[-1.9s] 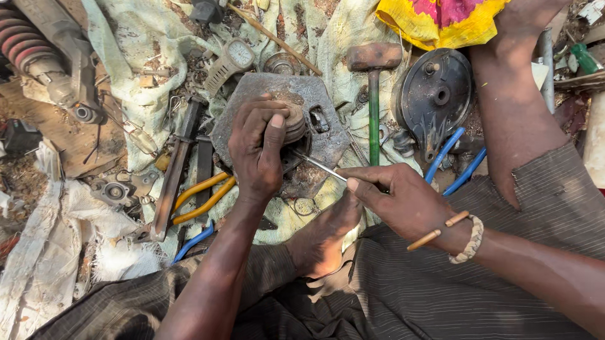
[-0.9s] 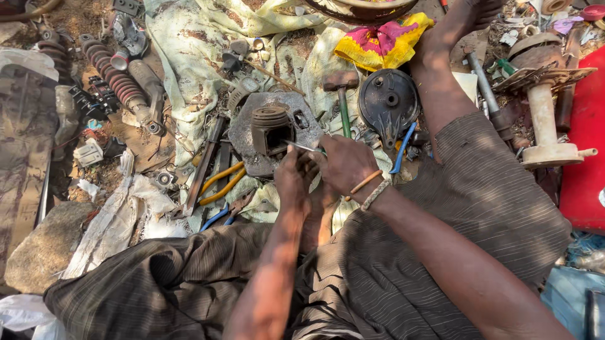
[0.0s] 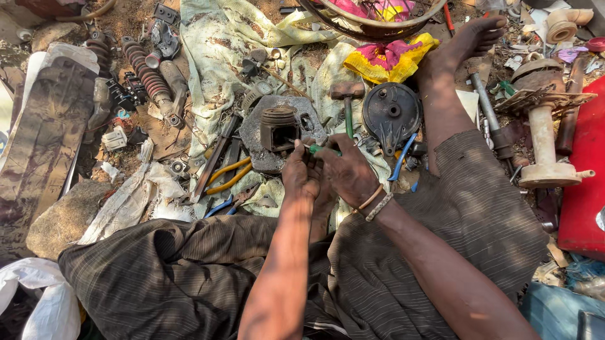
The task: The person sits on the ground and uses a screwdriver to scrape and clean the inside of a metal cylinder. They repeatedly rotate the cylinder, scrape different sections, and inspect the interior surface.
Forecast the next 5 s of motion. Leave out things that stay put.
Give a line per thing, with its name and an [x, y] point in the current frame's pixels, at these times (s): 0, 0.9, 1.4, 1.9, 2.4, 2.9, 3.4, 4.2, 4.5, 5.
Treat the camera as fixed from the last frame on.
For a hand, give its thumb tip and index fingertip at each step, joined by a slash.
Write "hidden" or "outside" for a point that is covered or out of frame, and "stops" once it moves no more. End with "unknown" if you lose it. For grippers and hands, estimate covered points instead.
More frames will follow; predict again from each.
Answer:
right hand: [326, 162]/[324, 147] [326, 161]/[330, 147] [326, 158]/[332, 141] [330, 158]/[331, 136] [320, 144]/[322, 132] [319, 147]/[328, 139] [316, 154]/[325, 137] [328, 155]/[322, 135] [320, 152]/[323, 132] [321, 151]/[319, 134]

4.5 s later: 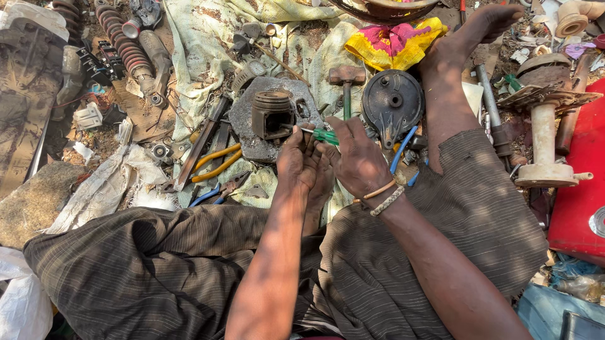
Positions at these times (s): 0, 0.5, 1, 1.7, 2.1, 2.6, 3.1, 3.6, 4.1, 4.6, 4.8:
green-handled screwdriver: [315, 133] [314, 134] [314, 138] [322, 141] [323, 141] [320, 143] [323, 140] [323, 140] [321, 137] [321, 138] [325, 139]
left hand: [295, 127]/[308, 127] [295, 128]/[308, 129] [297, 129]/[309, 130] [306, 130]/[317, 136] [307, 131]/[317, 133] [304, 131]/[314, 134] [306, 130]/[317, 134] [300, 130]/[311, 131] stops
right hand: [325, 149]/[330, 127] [327, 148]/[325, 129] [326, 157]/[322, 132] [328, 146]/[335, 145] [328, 148]/[335, 138] [327, 154]/[332, 138] [327, 149]/[333, 138] [328, 146]/[338, 134] [333, 150]/[339, 133] [332, 152]/[334, 134] [331, 148]/[337, 129]

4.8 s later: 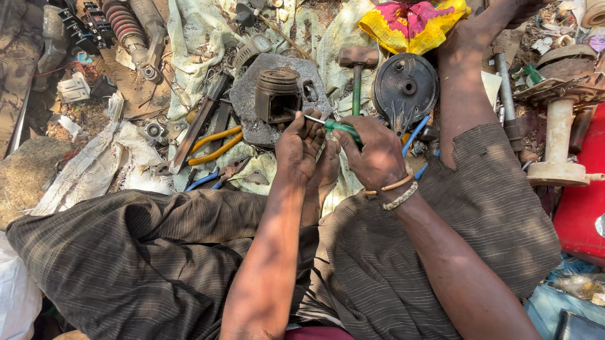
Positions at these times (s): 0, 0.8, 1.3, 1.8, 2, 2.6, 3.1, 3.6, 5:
finned metal cylinder: [278, 96] [278, 96] [278, 96] [278, 96] [278, 90] [274, 94] [286, 94] [289, 89] [291, 83]
green-handled screwdriver: [327, 124] [323, 116] [323, 115] [328, 110] [346, 103] [376, 96] [350, 108] [334, 122] [334, 105]
left hand: [296, 113]/[307, 111] [294, 113]/[307, 111] [296, 112]/[308, 112] [292, 113]/[302, 114] [257, 79]/[253, 81] [279, 83]/[250, 72] [299, 118]/[270, 72] [300, 118]/[275, 73] [301, 121]/[282, 69]
right hand: [334, 135]/[342, 114] [337, 130]/[339, 114] [337, 130]/[335, 113] [345, 126]/[338, 115] [361, 118]/[354, 106] [385, 109]/[383, 95] [363, 118]/[370, 105] [340, 134]/[345, 123] [330, 106]/[331, 104]

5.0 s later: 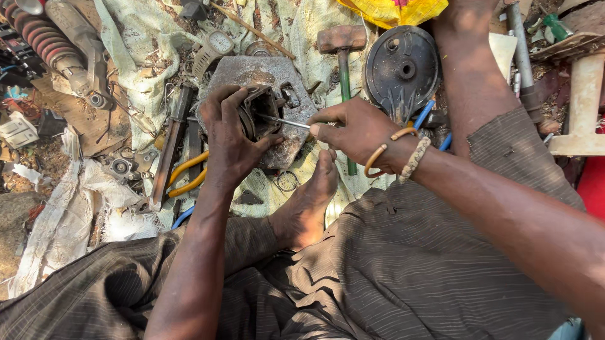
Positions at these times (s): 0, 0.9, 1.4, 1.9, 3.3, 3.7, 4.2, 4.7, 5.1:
left hand: [281, 143]/[244, 93] [274, 133]/[239, 98] [277, 131]/[242, 97] [274, 129]/[242, 99] [278, 142]/[245, 93] stops
right hand: [308, 133]/[309, 125] [310, 149]/[307, 134] [308, 145]/[309, 134] [311, 142]/[308, 134] [320, 124]/[344, 115] [322, 134]/[329, 109] [328, 138]/[314, 116] [321, 134]/[332, 120] [320, 121]/[327, 82]

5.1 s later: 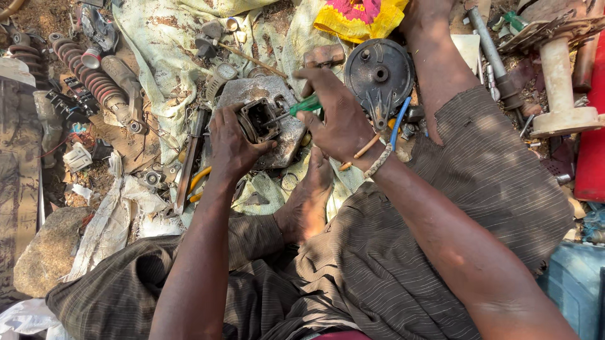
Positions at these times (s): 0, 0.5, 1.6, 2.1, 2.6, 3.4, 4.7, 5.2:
green-handled screwdriver: [291, 111] [296, 108] [296, 108] [295, 107] [297, 109] [290, 102] [332, 79] [346, 74]
left hand: [276, 145]/[240, 105] [276, 141]/[242, 105] [277, 143]/[243, 105] [278, 144]/[242, 106] [277, 145]/[241, 105] [276, 147]/[242, 107] [288, 139]/[262, 93] [260, 109]/[247, 108]
right hand: [297, 115]/[298, 82] [278, 113]/[290, 101] [274, 113]/[288, 92] [279, 113]/[291, 87] [277, 114]/[293, 86] [276, 114]/[290, 80] [313, 76]/[327, 66] [328, 68]/[338, 62]

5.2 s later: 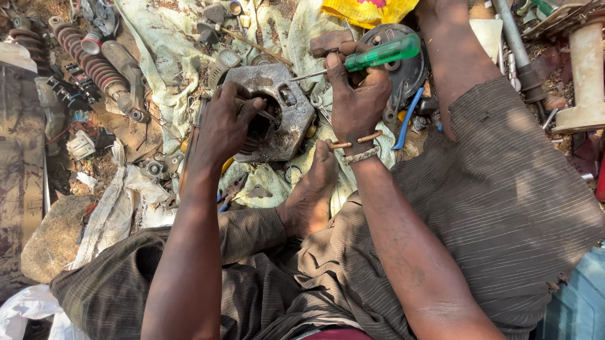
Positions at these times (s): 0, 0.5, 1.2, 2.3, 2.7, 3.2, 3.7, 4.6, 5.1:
finned metal cylinder: [251, 125] [245, 111] [247, 119] [267, 122] [265, 120] [285, 128] [140, 123] [217, 145] [217, 145]
green-handled screwdriver: [348, 65] [326, 81] [340, 127] [358, 97] [353, 100] [372, 85] [368, 84] [377, 79] [375, 82]
left hand: [258, 102]/[245, 101] [240, 101]/[235, 91] [232, 102]/[235, 91] [274, 161]/[260, 126] [284, 143]/[253, 87] [305, 151]/[269, 100] [208, 126]/[119, 124] [279, 116]/[279, 116] [292, 145]/[292, 141]
right hand: [328, 59]/[340, 51] [312, 77]/[308, 74] [328, 134]/[336, 107] [349, 104]/[351, 87] [344, 106]/[349, 87] [364, 96]/[368, 79] [364, 95]/[367, 78] [370, 89]/[373, 72] [374, 95]/[377, 76]

